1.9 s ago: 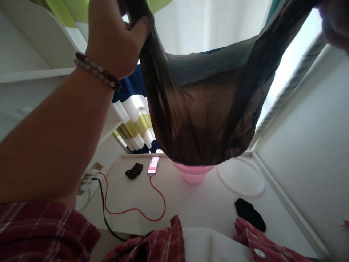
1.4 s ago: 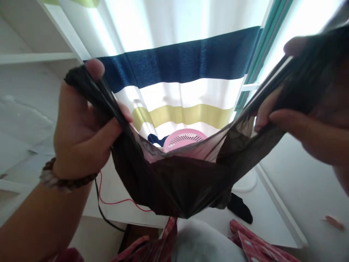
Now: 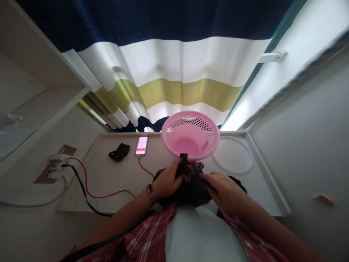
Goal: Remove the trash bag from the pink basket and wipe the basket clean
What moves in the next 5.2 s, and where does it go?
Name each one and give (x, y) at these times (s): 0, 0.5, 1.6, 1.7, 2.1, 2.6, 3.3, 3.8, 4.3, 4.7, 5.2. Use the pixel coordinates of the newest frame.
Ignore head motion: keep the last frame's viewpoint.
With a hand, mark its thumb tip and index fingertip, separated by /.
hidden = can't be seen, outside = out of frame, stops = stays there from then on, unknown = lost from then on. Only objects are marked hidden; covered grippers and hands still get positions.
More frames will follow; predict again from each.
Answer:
black trash bag: (192, 188) (198, 188) (178, 189) (176, 185) (198, 200) (194, 193) (190, 198) (193, 197) (196, 199) (199, 195) (194, 190)
left hand: (185, 176)/(187, 161) (169, 163)/(166, 156) unknown
right hand: (207, 186)/(198, 178) (265, 168)/(254, 176) (185, 208)/(182, 202) (188, 208)/(184, 201) (207, 187)/(204, 176) (196, 204)/(196, 170) (199, 187)/(196, 186) (203, 187)/(194, 186) (195, 190)/(189, 179) (204, 175)/(198, 178) (217, 169)/(212, 171)

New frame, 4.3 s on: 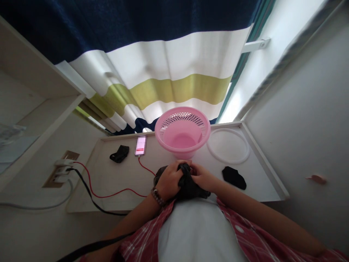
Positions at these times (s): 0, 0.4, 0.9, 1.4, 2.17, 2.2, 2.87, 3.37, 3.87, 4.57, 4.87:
black trash bag: (187, 186) (190, 182) (188, 180) (188, 179) (188, 179) (187, 179) (178, 169) (187, 188) (189, 184) (190, 188) (188, 187)
left hand: (185, 178)/(192, 162) (182, 176)/(189, 168) (163, 170)/(168, 174) (158, 179)/(162, 183) (160, 168)/(164, 175) (161, 168)/(165, 178) (192, 188)/(197, 174) (191, 177)/(194, 181) (186, 174)/(187, 169) (187, 181)/(195, 179) (186, 181)/(192, 174)
right hand: (185, 178)/(181, 169) (195, 165)/(190, 168) (210, 159)/(207, 162) (214, 168)/(212, 172) (210, 160)/(206, 162) (209, 162)/(205, 164) (191, 184)/(185, 182) (193, 177)/(187, 172) (197, 171)/(194, 170) (191, 176)/(190, 175) (194, 178)/(192, 176)

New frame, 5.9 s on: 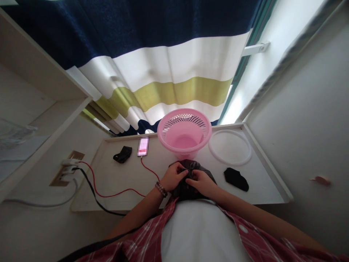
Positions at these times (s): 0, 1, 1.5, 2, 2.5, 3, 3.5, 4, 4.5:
black trash bag: (187, 183) (186, 180) (187, 179) (187, 180) (187, 180) (189, 181) (189, 181) (192, 178) (193, 181)
left hand: (188, 172)/(186, 171) (177, 164)/(175, 165) (171, 162)/(169, 164) (165, 161)/(164, 163) (164, 163)/(162, 165) (164, 164)/(163, 167) (164, 166)/(163, 169) (190, 178)/(194, 175) (196, 178)/(201, 174)
right hand: (187, 180)/(189, 181) (195, 180)/(192, 171) (196, 181)/(193, 171) (199, 183)/(194, 173) (200, 183)/(194, 175) (201, 184)/(196, 176) (202, 184)/(196, 177) (203, 188)/(195, 176) (238, 179)/(237, 171)

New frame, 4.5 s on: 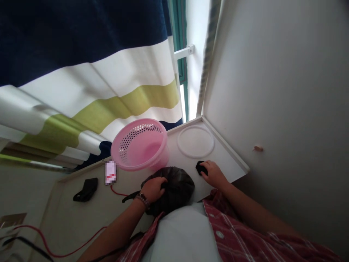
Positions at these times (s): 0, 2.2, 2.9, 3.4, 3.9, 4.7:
black trash bag: (171, 188) (204, 135) stops
pink plastic basket: (140, 146) (145, 153) (155, 177) (166, 191) (171, 209) (168, 192)
black wiping cloth: (201, 168) (223, 165) (219, 171) (216, 175) (201, 184) (165, 206)
left hand: (163, 189)/(168, 183) (122, 169)/(118, 161) (123, 202)/(120, 192) (138, 222)/(135, 216) (156, 237)/(144, 233) (157, 220)/(147, 216)
right hand: (202, 173)/(201, 166) (225, 173)/(225, 170) (219, 181)/(220, 175) (210, 181)/(211, 175) unknown

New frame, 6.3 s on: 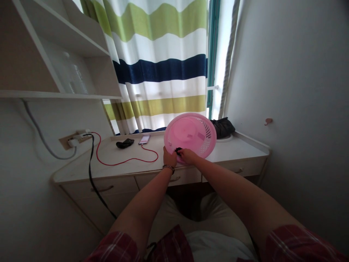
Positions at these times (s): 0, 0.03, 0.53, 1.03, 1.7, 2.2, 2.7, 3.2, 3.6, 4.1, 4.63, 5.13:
pink plastic basket: (190, 137) (190, 137) (194, 139) (193, 139) (195, 143) (191, 144) (186, 141) (184, 144) (188, 142) (189, 140) (185, 128) (184, 127)
black wiping cloth: (178, 151) (178, 151) (194, 147) (191, 147) (188, 148) (180, 151) (179, 143) (179, 159) (182, 161) (187, 140) (180, 134) (180, 134)
left hand: (176, 152)/(170, 145) (176, 152)/(170, 145) (177, 153)/(172, 146) (174, 151)/(171, 142) (175, 139)/(178, 126) (170, 155)/(166, 143) (166, 155)/(163, 144) (167, 158)/(161, 148) (169, 154)/(164, 143) (167, 151)/(163, 141) (171, 141)/(167, 133) (171, 139)/(168, 131)
right hand: (181, 155)/(178, 153) (181, 155)/(178, 153) (190, 153)/(190, 152) unknown

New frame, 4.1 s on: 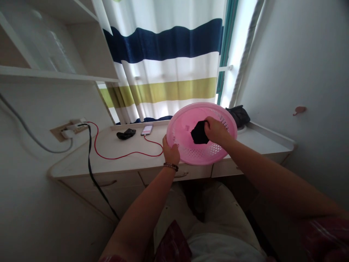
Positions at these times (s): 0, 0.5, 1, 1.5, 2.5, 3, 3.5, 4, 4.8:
pink plastic basket: (201, 133) (195, 118) (193, 116) (192, 115) (188, 115) stops
black wiping cloth: (200, 133) (187, 125) (186, 124) (185, 123) (181, 127) (184, 132) (181, 132) (181, 121) (187, 130)
left hand: (176, 146)/(170, 135) (179, 134)/(173, 124) (177, 131)/(174, 122) (176, 129)/(173, 120) (174, 129)/(171, 121) stops
right hand: (206, 124)/(205, 125) (188, 125)/(189, 125) (186, 130)/(185, 130) (184, 128)/(183, 126) (183, 128)/(179, 130) (187, 137)/(180, 135) (182, 132)/(181, 131) (182, 123)/(182, 124) (186, 130)/(183, 130)

